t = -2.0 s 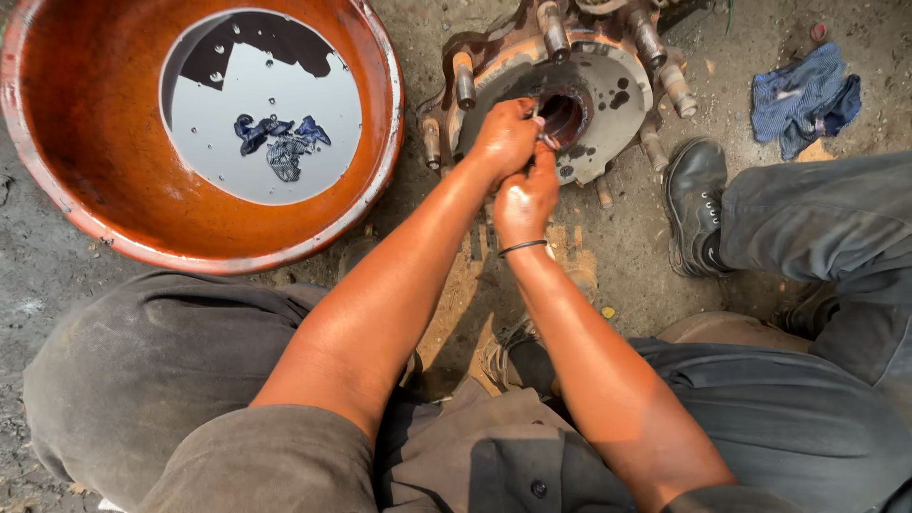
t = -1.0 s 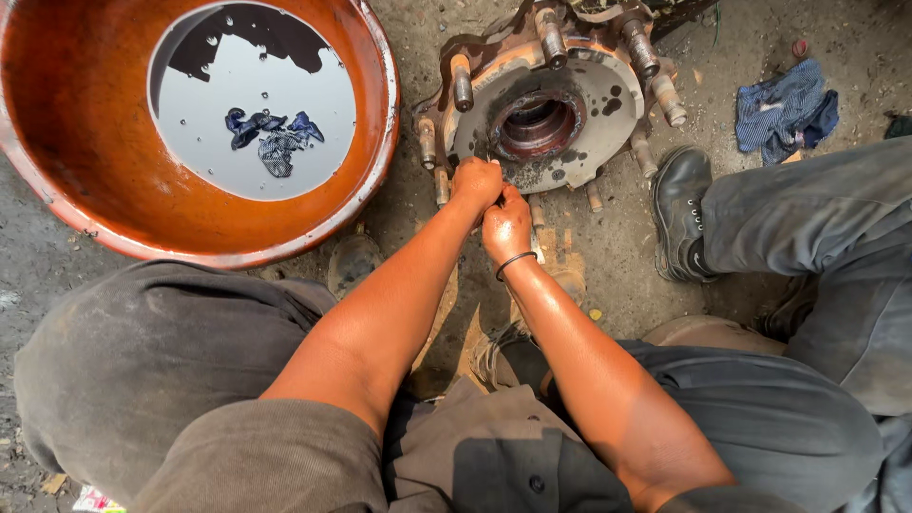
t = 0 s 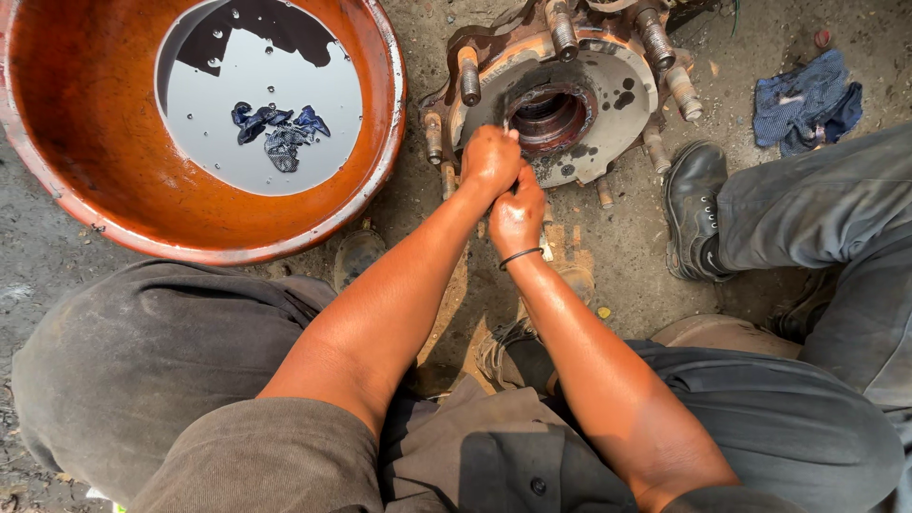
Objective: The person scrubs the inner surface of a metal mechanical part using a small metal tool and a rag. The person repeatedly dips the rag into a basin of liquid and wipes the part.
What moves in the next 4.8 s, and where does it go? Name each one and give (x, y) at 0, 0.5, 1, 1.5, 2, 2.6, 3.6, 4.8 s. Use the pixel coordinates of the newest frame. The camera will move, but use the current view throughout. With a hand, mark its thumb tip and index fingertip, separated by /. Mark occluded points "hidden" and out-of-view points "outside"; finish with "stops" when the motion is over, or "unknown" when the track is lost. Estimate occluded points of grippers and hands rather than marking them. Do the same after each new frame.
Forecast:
thin metal scraper tool with dark handle: (506, 131) (493, 159) (588, 104) (584, 124) (564, 154) (569, 133) (561, 134) (563, 146)
left hand: (512, 135)/(505, 151) (498, 160)/(487, 173) (543, 121)/(532, 105) (549, 112)/(548, 91) (555, 85)/(564, 59) (538, 84)/(557, 18) (524, 94)/(552, 18) (534, 92)/(559, 15)
right hand: (508, 189)/(501, 167) (496, 211)/(490, 194) (603, 138)/(599, 119) (589, 145)/(590, 136) (562, 169)/(562, 162) (571, 146)/(563, 142) (566, 151)/(554, 148) (564, 153)/(563, 163)

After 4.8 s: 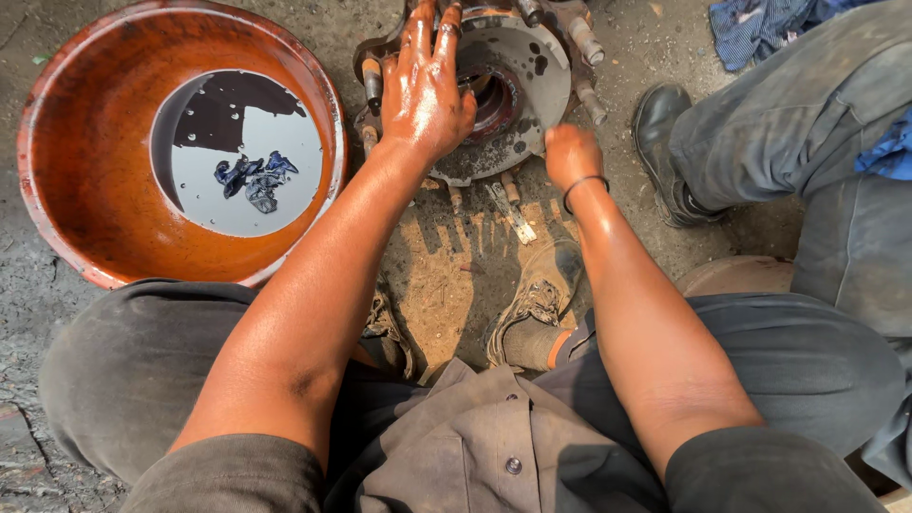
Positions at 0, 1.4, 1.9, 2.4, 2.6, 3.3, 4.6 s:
thin metal scraper tool with dark handle: (544, 127) (527, 91) (477, 108) (516, 90) (534, 174) (525, 170) (469, 180)
left hand: (462, 93)/(451, 6) (459, 91)/(450, 0) (437, 81)/(469, 10) (450, 81)/(468, 13) (456, 81)/(468, 16) (464, 85)/(459, 31) (459, 77)/(472, 14)
right hand: (548, 135)/(551, 145) (533, 103)/(536, 109) (492, 124)/(498, 128) (531, 115)/(534, 120) (544, 166)/(548, 174) (521, 174)/(523, 179) (471, 189)/(476, 195)

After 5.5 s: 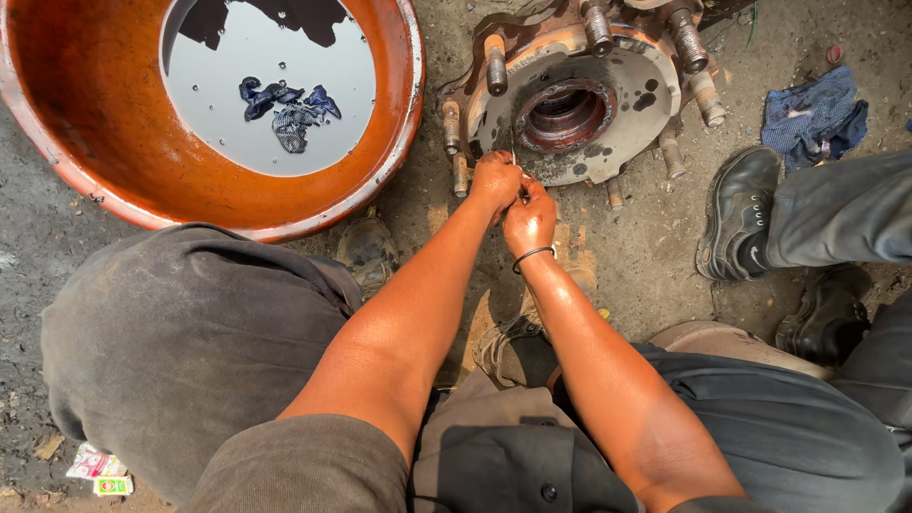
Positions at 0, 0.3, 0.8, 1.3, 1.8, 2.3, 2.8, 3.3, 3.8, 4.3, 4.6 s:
left hand: (513, 167)/(516, 169) (517, 167)/(512, 175) (516, 167)/(522, 165) (521, 159)/(520, 149) (516, 159)/(518, 162) (515, 163)/(513, 146) (521, 149)/(513, 137) (519, 151)/(513, 156) (518, 148)/(519, 152) (520, 153)/(514, 140) (522, 154)/(515, 142)
right hand: (513, 196)/(512, 177) (514, 190)/(517, 175) (512, 198)/(517, 181) (518, 192)/(525, 174) (509, 200)/(510, 181) (504, 202)/(501, 182) (516, 185)/(506, 178) (512, 186)/(505, 175) (514, 184)/(504, 178) stops

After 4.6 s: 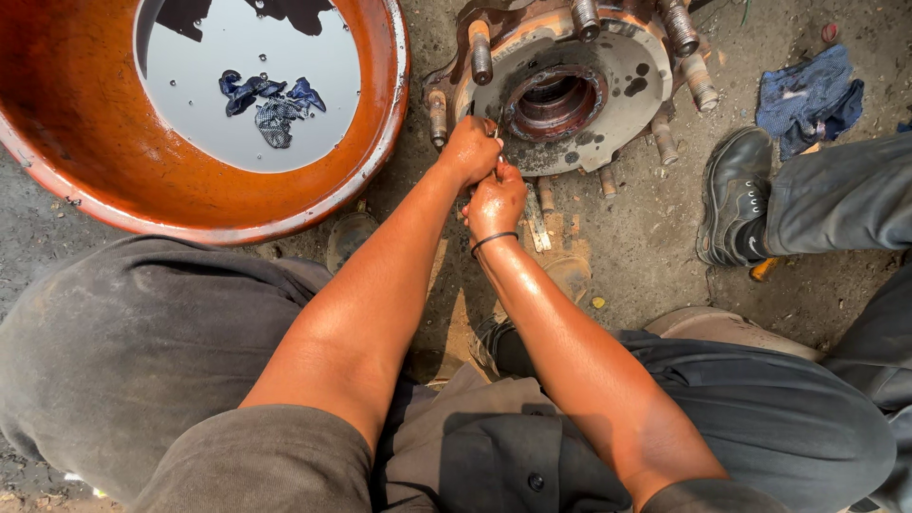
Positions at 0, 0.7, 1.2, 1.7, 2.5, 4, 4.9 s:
thin metal scraper tool with dark handle: (499, 154) (501, 150) (506, 149) (536, 125) (505, 135) (499, 184) (493, 199)
left hand: (499, 139)/(492, 127) (502, 137)/(496, 127) (503, 135)/(496, 129) (537, 134)/(534, 121) (507, 130)/(507, 142) (495, 140)/(479, 145) (465, 140)/(464, 96)
right hand: (491, 164)/(483, 161) (493, 166)/(487, 160) (495, 173)/(486, 165) (530, 174)/(525, 162) (503, 176)/(505, 170) (499, 192)/(485, 198) (471, 210)/(479, 212)

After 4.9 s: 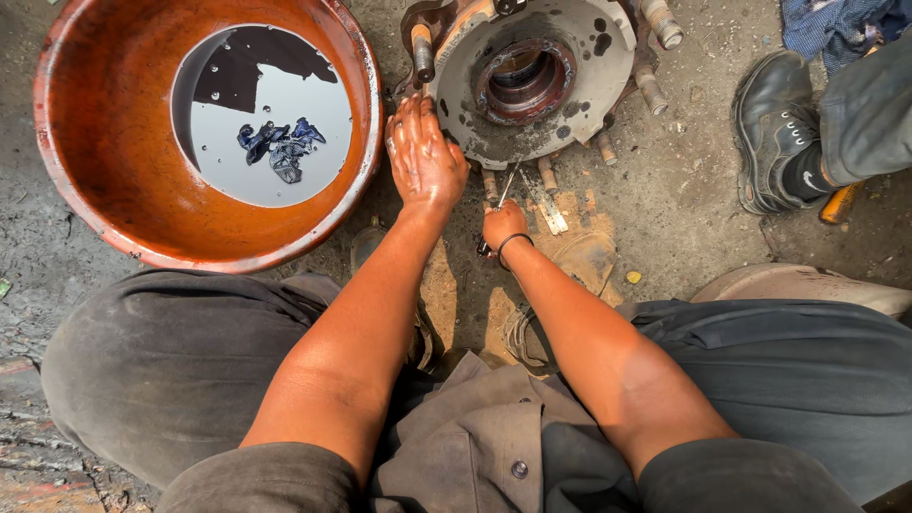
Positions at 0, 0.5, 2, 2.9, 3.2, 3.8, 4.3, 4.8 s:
thin metal scraper tool with dark handle: (506, 191) (490, 176) (505, 182) (576, 117) (549, 158) (542, 62) (512, 83) (565, 61)
left hand: (442, 143)/(427, 102) (450, 155)/(421, 93) (452, 148)/(421, 86) stops
right hand: (485, 207)/(495, 207) (473, 191)/(482, 190) (488, 195)/(496, 201) (568, 139)/(573, 126) (538, 161)/(542, 159) (542, 85)/(550, 81) (513, 96)/(515, 103) (569, 76)/(574, 81)

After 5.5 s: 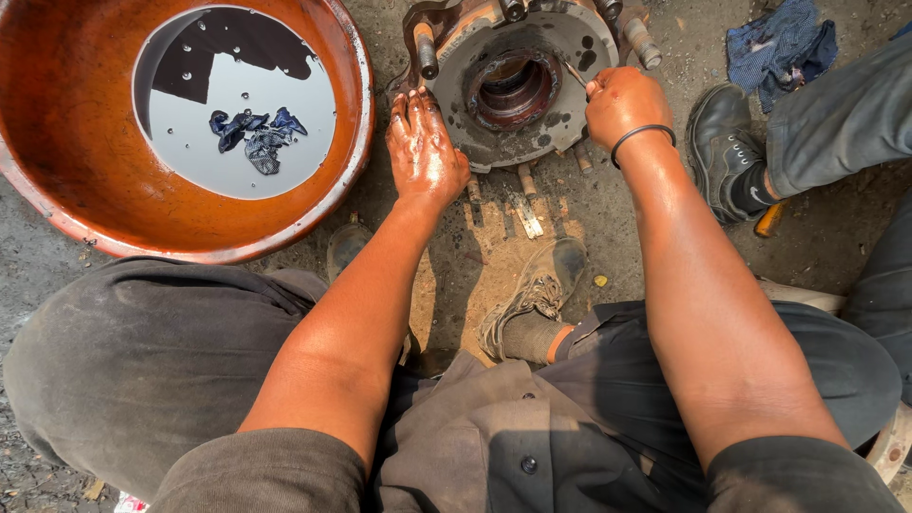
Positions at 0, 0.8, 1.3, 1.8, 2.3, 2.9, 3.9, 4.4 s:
thin metal scraper tool with dark handle: (577, 77) (577, 135) (574, 131) (528, 79) (514, 74) (488, 136) (479, 93) (471, 173)
left hand: (450, 154)/(418, 91) (459, 152)/(423, 88) (454, 155)/(419, 91) (452, 156)/(418, 91) (441, 149)/(415, 90) (488, 133)/(476, 135) (480, 107)/(482, 116) (464, 142)/(473, 155)
right hand: (588, 83)/(590, 95) (594, 127)/(592, 141) (568, 138)/(559, 151) (533, 103)/(529, 106) (520, 94)/(527, 100) (497, 168)/(496, 155) (492, 163)/(486, 160) (465, 188)/(466, 196)

